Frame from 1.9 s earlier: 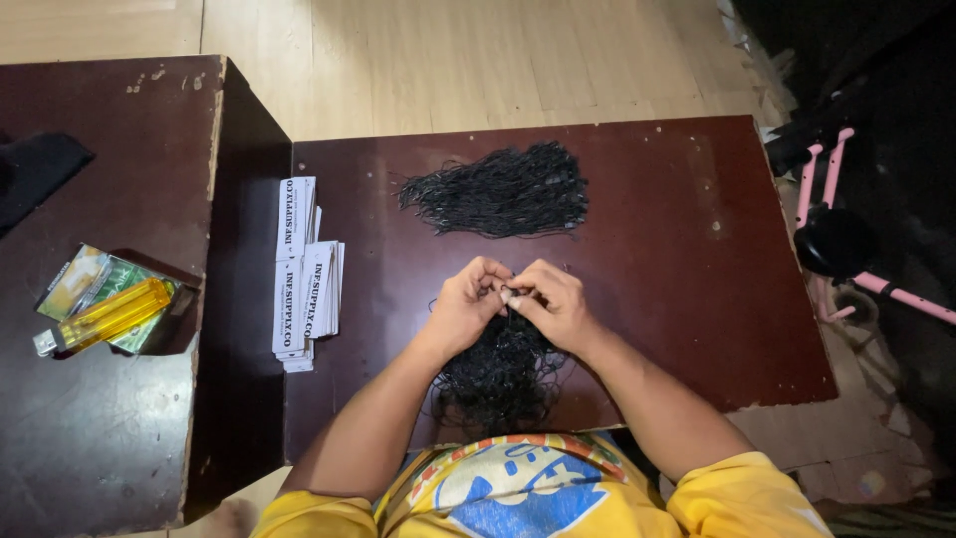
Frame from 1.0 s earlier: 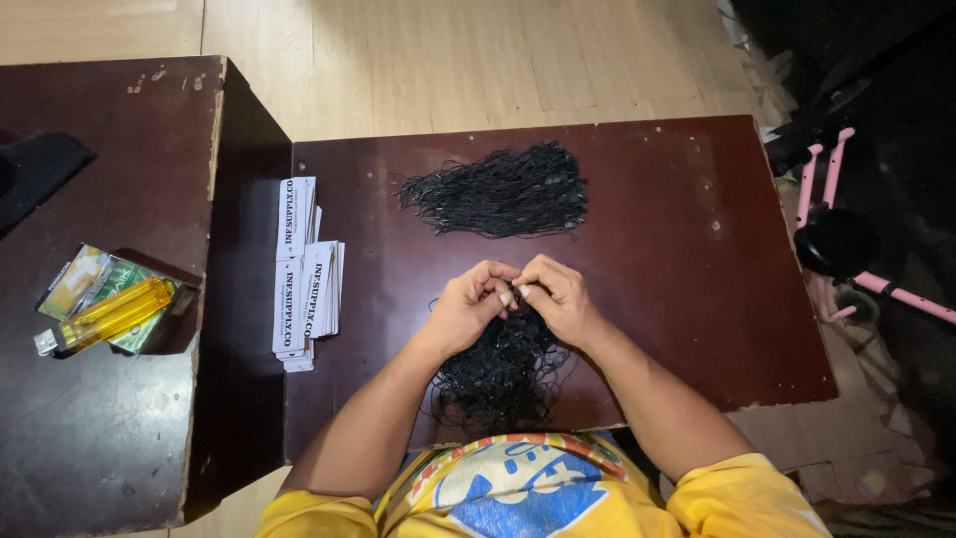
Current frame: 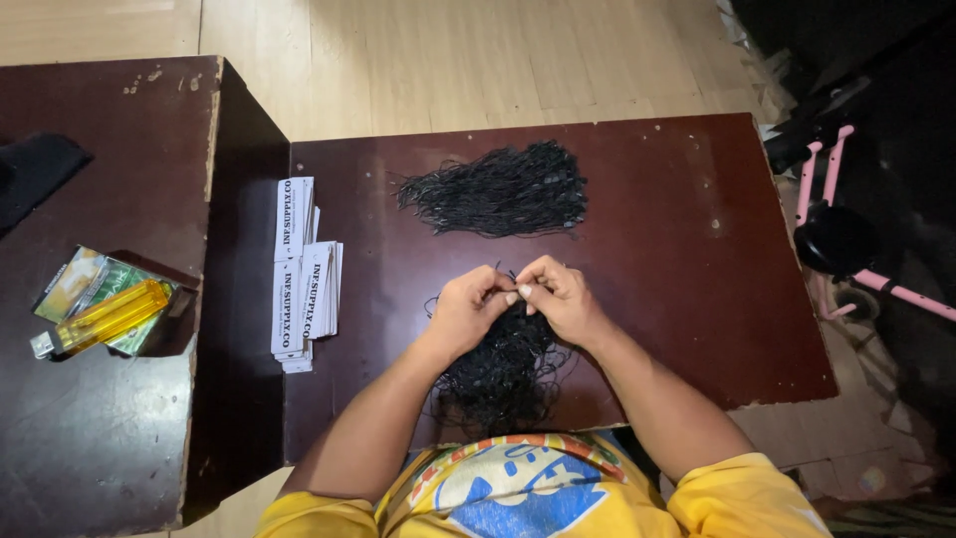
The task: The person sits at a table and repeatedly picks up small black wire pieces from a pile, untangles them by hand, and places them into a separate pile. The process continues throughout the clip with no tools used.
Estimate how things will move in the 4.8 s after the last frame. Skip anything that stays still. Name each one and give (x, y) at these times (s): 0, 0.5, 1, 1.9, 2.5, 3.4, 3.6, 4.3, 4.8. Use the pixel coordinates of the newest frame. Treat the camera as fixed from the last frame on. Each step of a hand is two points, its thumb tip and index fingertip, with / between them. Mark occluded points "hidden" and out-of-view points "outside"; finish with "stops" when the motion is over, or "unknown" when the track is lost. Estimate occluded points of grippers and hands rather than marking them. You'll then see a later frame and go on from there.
thin black wire piece: (515, 288) (508, 288) (509, 287) (538, 285) (521, 249) (511, 251) (507, 253) (507, 236) hidden
left hand: (514, 299)/(514, 289) (506, 290)/(505, 291) (508, 292)/(506, 297) (519, 308)/(523, 306) (454, 255)/(454, 255) (429, 257)/(431, 246) (465, 280)/(469, 274) (479, 277)/(480, 255) (488, 298)/(485, 293)
right hand: (524, 287)/(518, 281) (511, 294)/(511, 288) (511, 294)/(511, 288) (559, 258)/(559, 253) (600, 230)/(600, 228) (598, 237)/(595, 232) (570, 260)/(560, 259) (560, 258)/(548, 244) (502, 287)/(503, 274)

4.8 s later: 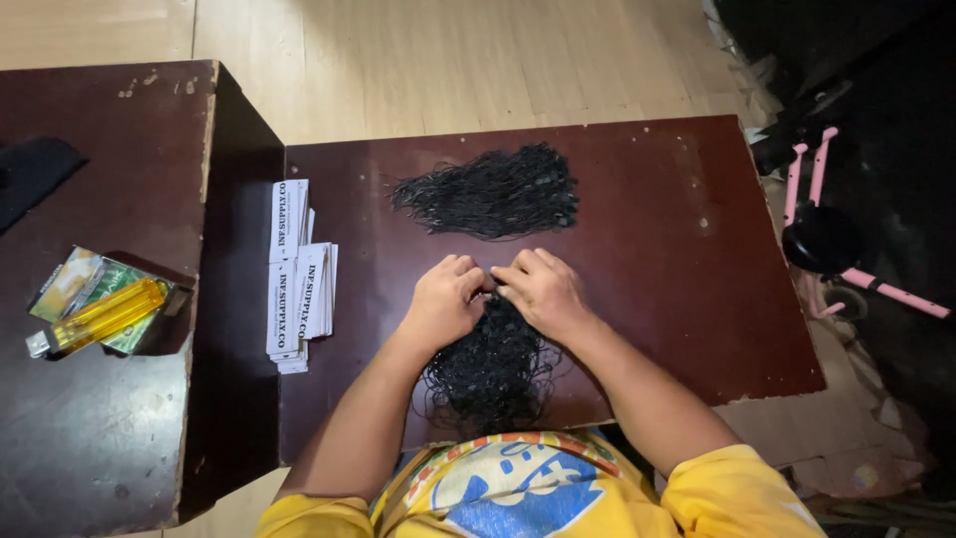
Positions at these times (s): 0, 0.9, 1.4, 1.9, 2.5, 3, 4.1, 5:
thin black wire piece: hidden (516, 299) (518, 297) (524, 282) (528, 278) (545, 259) (514, 247) (522, 244)
left hand: (483, 298)/(481, 293) (520, 317)/(523, 280) (516, 304)/(517, 294) (505, 295)/(508, 295) (507, 305)/(493, 309) (499, 289)/(507, 293) (506, 298)/(499, 270) (500, 294)/(488, 258)
right hand: (497, 286)/(498, 274) (517, 291)/(512, 286) (520, 292)/(516, 285) (539, 271)/(534, 259) (562, 250)/(556, 256) (601, 225)/(597, 235) (551, 266)/(535, 269) (591, 250)/(576, 241)

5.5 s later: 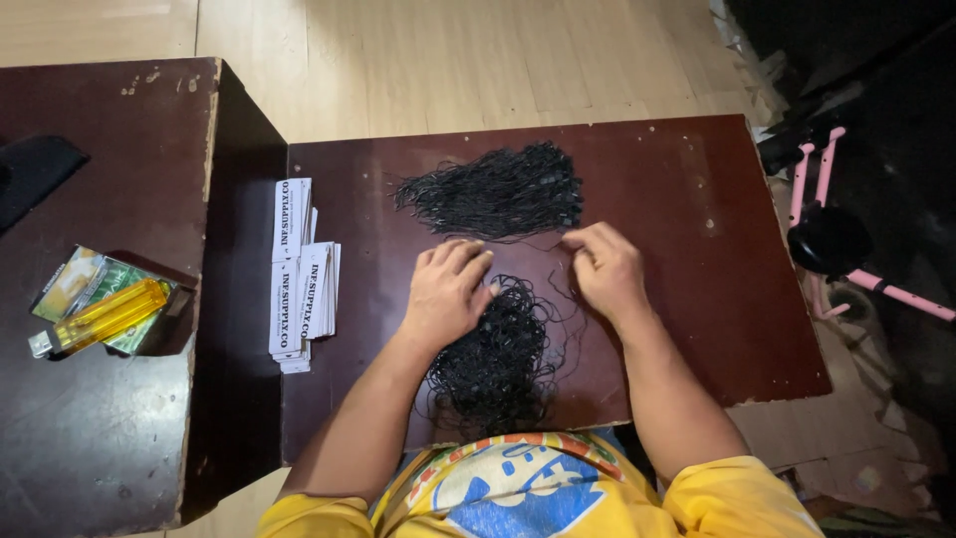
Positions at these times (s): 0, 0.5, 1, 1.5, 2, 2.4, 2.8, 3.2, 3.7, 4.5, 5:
thin black wire piece: hidden hidden hidden hidden hidden hidden hidden hidden hidden (517, 294) (502, 308)
left hand: (500, 287)/(492, 257) (492, 282)/(488, 252) (478, 271)/(492, 267) (477, 282)/(489, 277) (483, 286)/(495, 281) (509, 302)/(512, 274) (511, 303)/(521, 303) (503, 286)/(513, 281) (489, 287)/(498, 278) (501, 300)/(504, 297) (493, 312)/(504, 304)
right hand: (581, 252)/(563, 242) (553, 267)/(535, 249) (506, 323)/(507, 321) (490, 317)/(490, 319) (498, 313)/(504, 320) (518, 287)/(516, 291) (543, 267)/(538, 265) (506, 320)/(510, 303) (510, 322)/(515, 316) (532, 298)/(531, 286) (511, 320)/(510, 313)

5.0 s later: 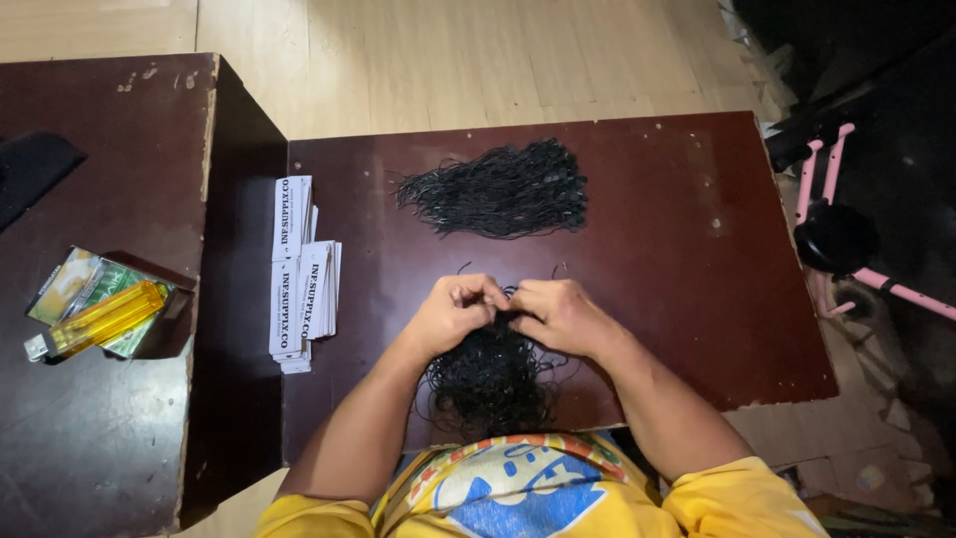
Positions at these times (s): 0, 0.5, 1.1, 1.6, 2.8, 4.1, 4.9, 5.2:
thin black wire piece: (503, 309) (518, 296) (518, 295) (520, 292) (519, 300) (509, 262) (521, 271) (515, 255)
left hand: (494, 313)/(506, 305) (505, 308)/(511, 291) (506, 294)/(502, 282) (514, 307)/(509, 302) (526, 313)/(514, 250) (480, 280)/(492, 270) (504, 298)/(509, 300) (475, 279)/(483, 281)
right hand: (513, 321)/(512, 315) (529, 295)/(520, 288) (529, 299)/(526, 289) (527, 282)/(518, 279) (519, 292)/(521, 293) (544, 264)/(542, 261) (556, 256)/(549, 250) (569, 247)/(563, 243)

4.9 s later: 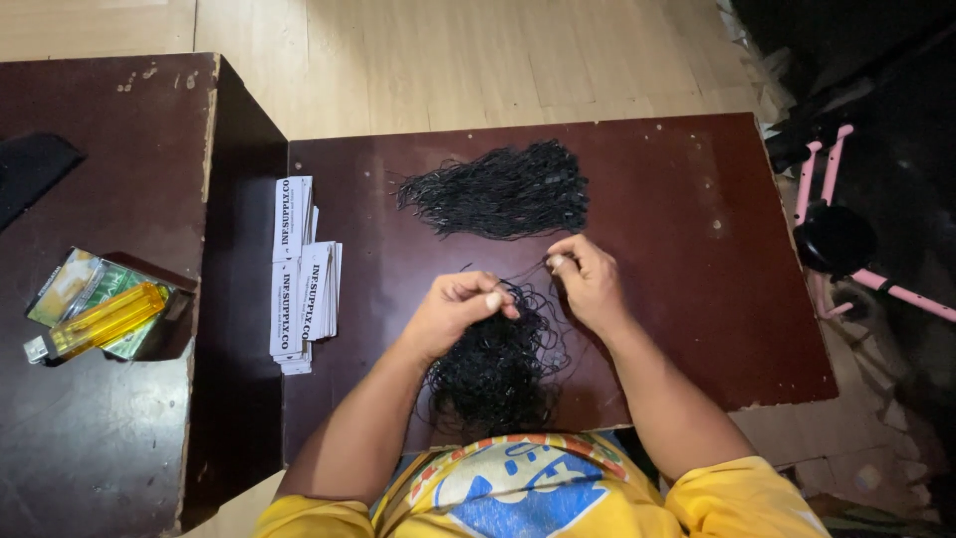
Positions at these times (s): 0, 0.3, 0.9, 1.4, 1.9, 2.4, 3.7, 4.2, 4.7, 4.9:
thin black wire piece: (523, 272) (517, 257) (517, 246) (508, 251) (510, 244) (505, 243) hidden hidden hidden hidden
left hand: (506, 300)/(511, 302) (477, 281)/(485, 282) (450, 255)/(455, 246) (443, 260)/(435, 256) (439, 252)/(439, 244) (515, 300)/(510, 267) (480, 279)/(484, 276) (475, 290)/(483, 282) (470, 287)/(467, 283) (472, 288)/(466, 288)
right hand: (557, 258)/(551, 252) (571, 248)/(565, 244) (587, 237)/(585, 233) (574, 251)/(574, 246) (583, 241)/(584, 236) (532, 279)/(522, 274) (528, 306)/(524, 302) (520, 334)/(518, 328) (525, 314)/(527, 309) (523, 314)/(523, 309)

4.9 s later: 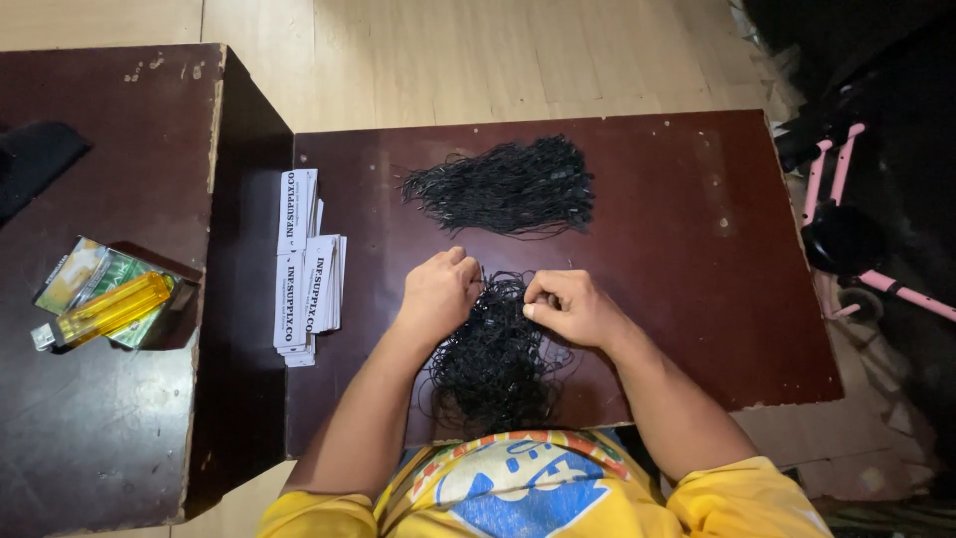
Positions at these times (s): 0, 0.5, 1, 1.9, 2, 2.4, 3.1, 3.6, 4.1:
thin black wire piece: hidden hidden hidden (523, 286) (528, 289) (552, 274) (539, 272) (551, 274) (530, 296)
left hand: (476, 285)/(470, 284) (478, 288)/(472, 284) (496, 285)/(501, 273) (520, 289)/(524, 269) (528, 297)/(528, 267) (498, 277)/(501, 278) (501, 275)/(493, 246) (519, 303)/(524, 300) (537, 321)/(539, 269)
right hand: (528, 311)/(528, 306) (524, 294)/(526, 297) (517, 302)/(517, 300) (529, 287)/(521, 291) (533, 282)/(527, 281) (594, 239)/(588, 238) (564, 262)/(557, 252) (567, 255)/(563, 236) (527, 291)/(525, 287)

